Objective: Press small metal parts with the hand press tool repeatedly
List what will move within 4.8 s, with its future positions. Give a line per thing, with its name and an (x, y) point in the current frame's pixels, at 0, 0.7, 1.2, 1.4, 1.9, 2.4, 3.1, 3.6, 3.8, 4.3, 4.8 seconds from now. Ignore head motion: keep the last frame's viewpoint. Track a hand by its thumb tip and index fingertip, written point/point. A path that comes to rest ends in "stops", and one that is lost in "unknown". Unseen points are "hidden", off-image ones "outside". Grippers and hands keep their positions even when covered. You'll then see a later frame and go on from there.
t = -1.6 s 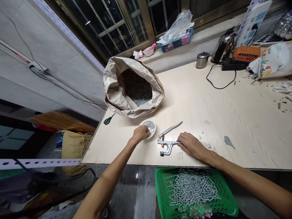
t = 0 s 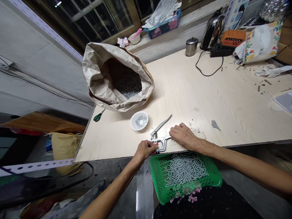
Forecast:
silver hand press pliers: (161, 139) (161, 138) (167, 133) (167, 132) (161, 137) (155, 137) (154, 137) (155, 137) (154, 137) (156, 134) (157, 132)
small metal pin: hidden hidden hidden hidden hidden hidden hidden hidden hidden (139, 118) (149, 137)
left hand: (159, 146)/(156, 150) (159, 145)/(157, 148) (170, 134)/(170, 130) (170, 133)/(169, 130) (155, 144)/(153, 149) (150, 141)/(149, 146) (141, 132)/(142, 132) (142, 123)/(144, 123) (142, 123)/(144, 123) (138, 121)/(140, 118) (148, 139)/(150, 137)
right hand: (171, 136)/(172, 137) (173, 140)/(169, 128) (173, 132)/(172, 130) (171, 131)/(172, 130) (172, 127)/(167, 126) (168, 120)/(167, 125) (168, 121)/(167, 125) (166, 123)/(165, 125) (161, 136)/(164, 135) (163, 134)/(164, 134) (164, 130)/(166, 132)

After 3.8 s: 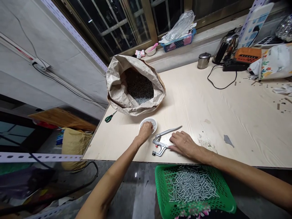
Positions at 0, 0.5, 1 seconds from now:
silver hand press pliers: (162, 144) (164, 141) (166, 139)
small metal pin: hidden (148, 123) (157, 143)
left hand: (151, 128)/(153, 129) (148, 126)/(149, 123) (156, 145)/(158, 144)
right hand: (170, 144)/(173, 143) (172, 142)/(172, 143) (173, 138)/(175, 141)

